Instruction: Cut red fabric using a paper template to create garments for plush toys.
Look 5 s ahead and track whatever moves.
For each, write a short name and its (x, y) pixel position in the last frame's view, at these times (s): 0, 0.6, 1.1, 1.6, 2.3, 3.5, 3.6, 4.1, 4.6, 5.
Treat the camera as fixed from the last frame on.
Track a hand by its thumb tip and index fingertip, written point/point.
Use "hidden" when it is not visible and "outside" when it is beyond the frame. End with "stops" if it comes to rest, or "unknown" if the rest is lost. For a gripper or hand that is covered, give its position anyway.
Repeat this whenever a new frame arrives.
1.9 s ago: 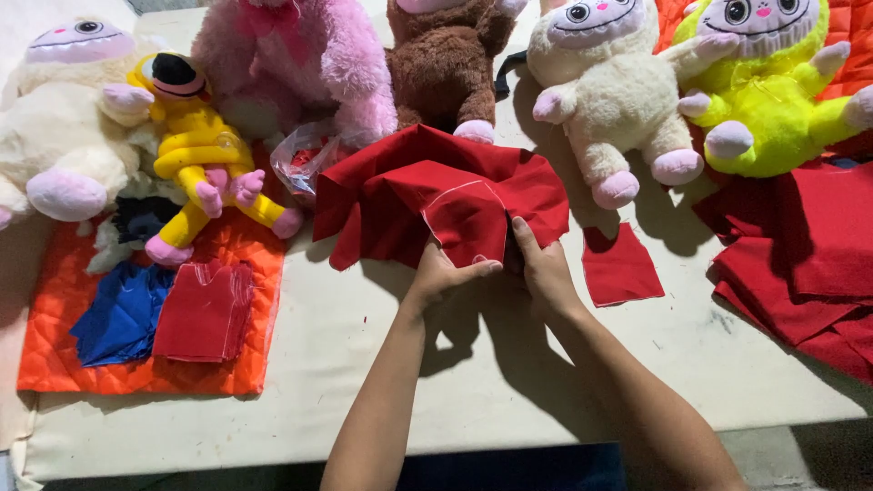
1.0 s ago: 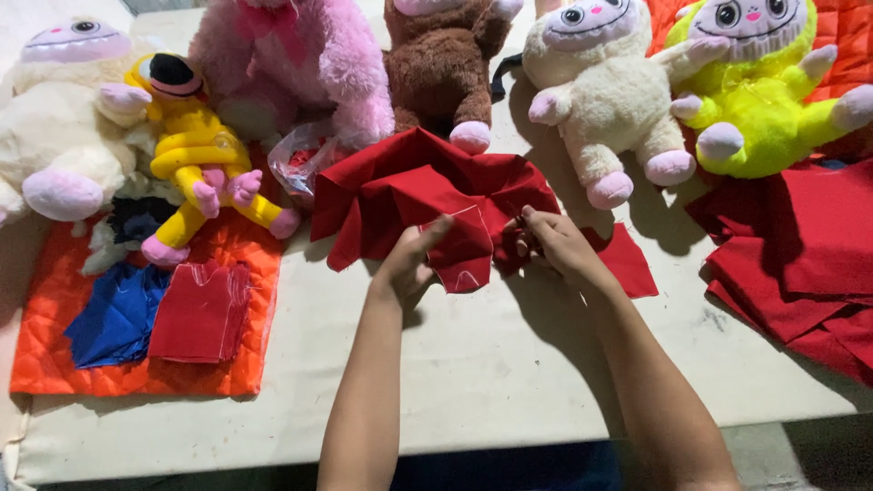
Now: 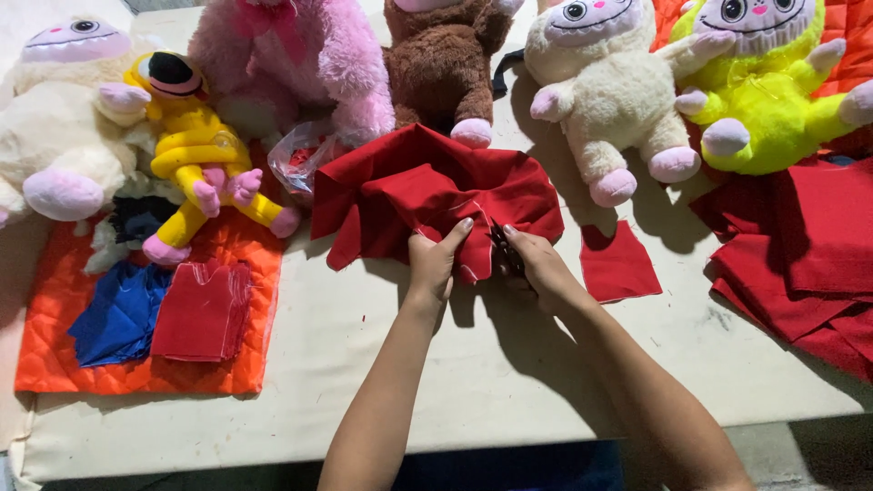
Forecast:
black thread snips: (503, 245) (506, 250) (503, 247) (504, 243) (500, 243) (499, 236) (499, 236) (499, 234) (500, 233) (526, 223)
left hand: (475, 219)/(459, 209) (489, 234)/(470, 216) (490, 235)/(476, 224) (492, 234)/(478, 228) (492, 232)/(480, 225) (493, 241)/(482, 235) (493, 242)/(482, 236) (494, 243)/(481, 237) (492, 244)/(479, 237) (442, 202)/(459, 203)
right hand: (503, 222)/(491, 246) (504, 225)/(509, 263) (502, 223)/(508, 259) (502, 217)/(502, 254) (497, 221)/(497, 254) (498, 212)/(497, 246) (499, 213)/(499, 247) (494, 210)/(492, 244) (489, 208)/(493, 243) (521, 207)/(528, 246)

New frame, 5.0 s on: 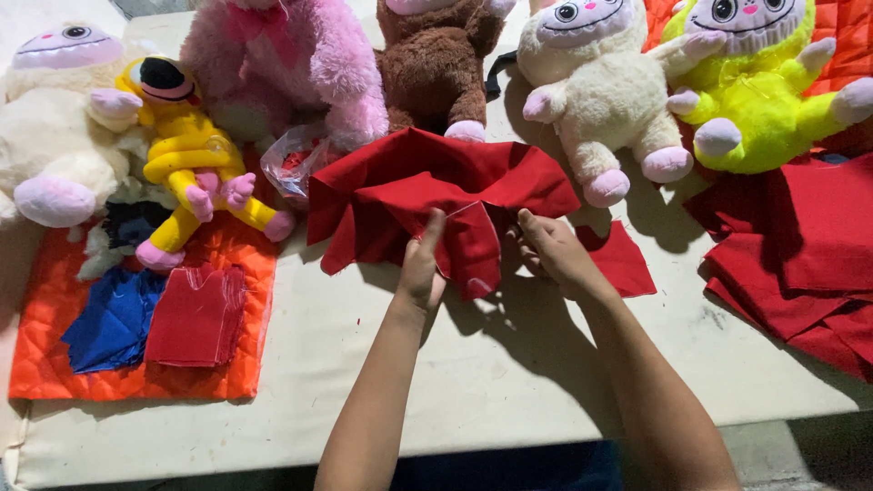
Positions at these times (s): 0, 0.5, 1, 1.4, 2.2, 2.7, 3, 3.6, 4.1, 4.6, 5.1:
large red fabric sheet: (436, 199) (456, 215) (461, 240) (446, 242) (386, 296) (389, 289) (389, 290) (386, 288) (377, 296) (382, 291) (382, 291)
black thread snips: (522, 225) (558, 210) (553, 213) (549, 216) (546, 184) (573, 205) (575, 204) (524, 231) (514, 246) (511, 253) (506, 255)
left hand: (439, 205)/(456, 205) (524, 273)/(498, 300) (468, 239)/(440, 179) (366, 206)/(370, 192) (493, 243)/(485, 243) (478, 233)/(462, 215) (484, 254)/(506, 250) (484, 230)/(480, 208) (474, 241)/(469, 202) (469, 213)/(473, 204) (458, 204)/(470, 203)
right hand: (518, 208)/(525, 248) (519, 197)/(539, 222) (538, 245)/(546, 228) (527, 237)/(522, 236) (524, 198)/(519, 196) (539, 212)/(542, 209) (536, 210)/(542, 206) (528, 230)/(513, 218) (519, 246)/(503, 243) (512, 245)/(497, 259) (510, 251)/(502, 263)

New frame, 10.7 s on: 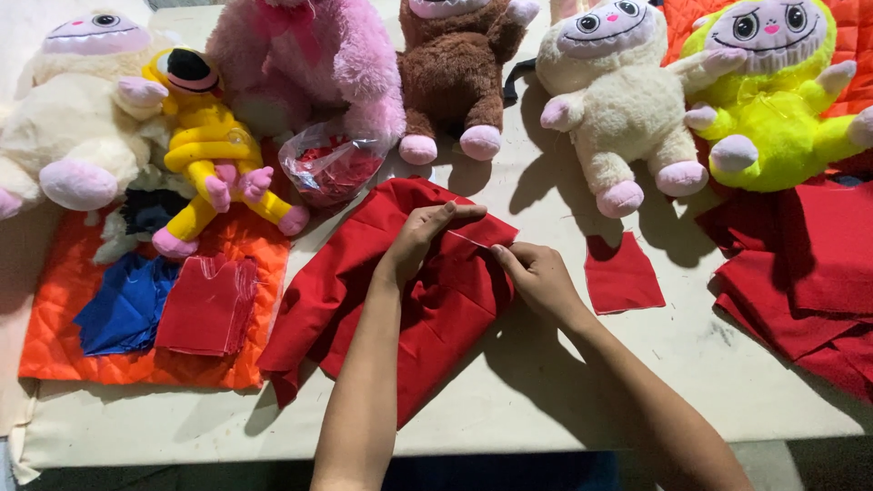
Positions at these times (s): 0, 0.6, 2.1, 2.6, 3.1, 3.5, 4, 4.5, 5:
black thread snips: (495, 251) (491, 251) (486, 250) (486, 249) (497, 250) (539, 249) (489, 253) (482, 253) (504, 251)
left hand: (454, 201)/(482, 208) (452, 204)/(482, 210) (470, 188)/(495, 206) (474, 191)/(502, 216) (461, 214)/(492, 208) (457, 248)/(483, 196) (468, 256)/(483, 198) (472, 260)/(485, 195) (473, 257)/(485, 212)
right hand: (501, 250)/(502, 273) (492, 249)/(497, 269) (494, 251)/(499, 268) (490, 252)/(491, 268) (493, 248)/(502, 275) (543, 232)/(543, 271) (491, 251)/(493, 267) (483, 246)/(476, 256) (507, 235)/(499, 245)

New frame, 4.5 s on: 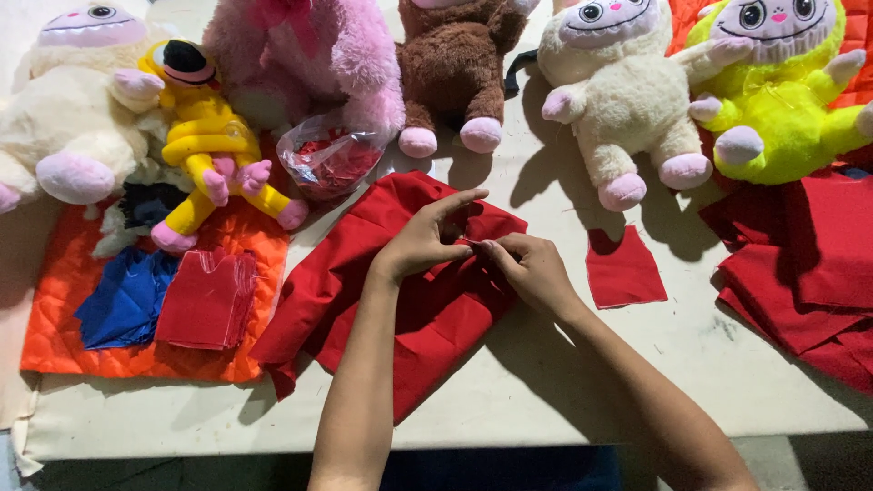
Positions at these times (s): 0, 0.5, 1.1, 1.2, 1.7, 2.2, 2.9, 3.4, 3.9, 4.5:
black thread snips: (484, 247) (506, 245) (517, 202) (526, 186) (514, 200) (524, 195) (519, 198) (516, 211) (521, 203) (537, 193)
small chalk-marked red fabric cutout: (491, 224) (488, 226) (470, 225) (470, 225) (478, 247) (471, 222) (468, 203) (468, 214) (473, 210) (490, 217)
left hand: (473, 254)/(487, 189) (475, 251)/(487, 205) (466, 220)/(462, 180) (459, 211)/(447, 172) (484, 243)/(483, 243) (468, 199)/(475, 218) (477, 213)/(465, 217) (475, 214)/(472, 209) (474, 219)/(474, 183) (466, 212)/(463, 174)
right hand: (485, 241)/(478, 251) (510, 229)/(502, 239) (489, 221)/(501, 228) (494, 204)/(501, 203) (494, 210)/(494, 214) (501, 208)/(501, 208) (501, 211)/(506, 212) (502, 217)/(502, 214) (503, 209)/(507, 213) (508, 203)/(519, 204)

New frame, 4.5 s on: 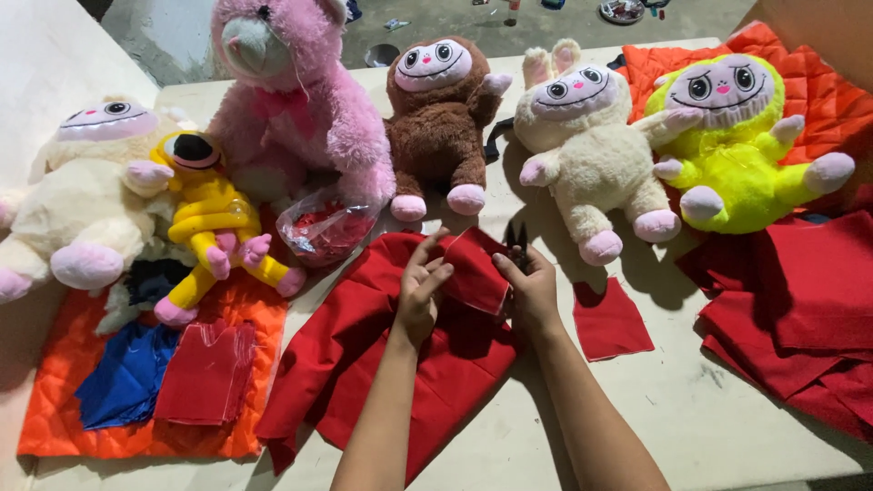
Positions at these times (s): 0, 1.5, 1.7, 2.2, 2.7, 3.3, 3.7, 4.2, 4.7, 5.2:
black thread snips: (517, 245) (497, 254) (482, 261) (483, 262) (476, 271) (481, 269) (482, 267) (495, 268) (500, 256) (514, 258)
small chalk-marked red fabric cutout: (475, 270) (453, 246) (439, 243) (450, 244) (447, 247) (451, 248) (452, 250) (464, 253) (466, 254) (477, 257)
left hand: (452, 267)/(447, 231) (453, 258)/(450, 236) (445, 255)/(439, 230) (464, 264)/(456, 238) (463, 263)/(444, 236) (469, 266)/(446, 237) (472, 269)/(447, 239) (485, 275)/(459, 242) (485, 275)/(462, 241) (497, 280)/(479, 246)
right hand: (491, 256)/(500, 257) (510, 243)/(484, 249) (490, 255)/(471, 268) (491, 257)/(472, 265) (479, 260)/(461, 274) (486, 251)/(474, 278) (491, 254)/(475, 272) (498, 255)/(477, 275) (507, 249)/(485, 267) (526, 246)/(506, 262)

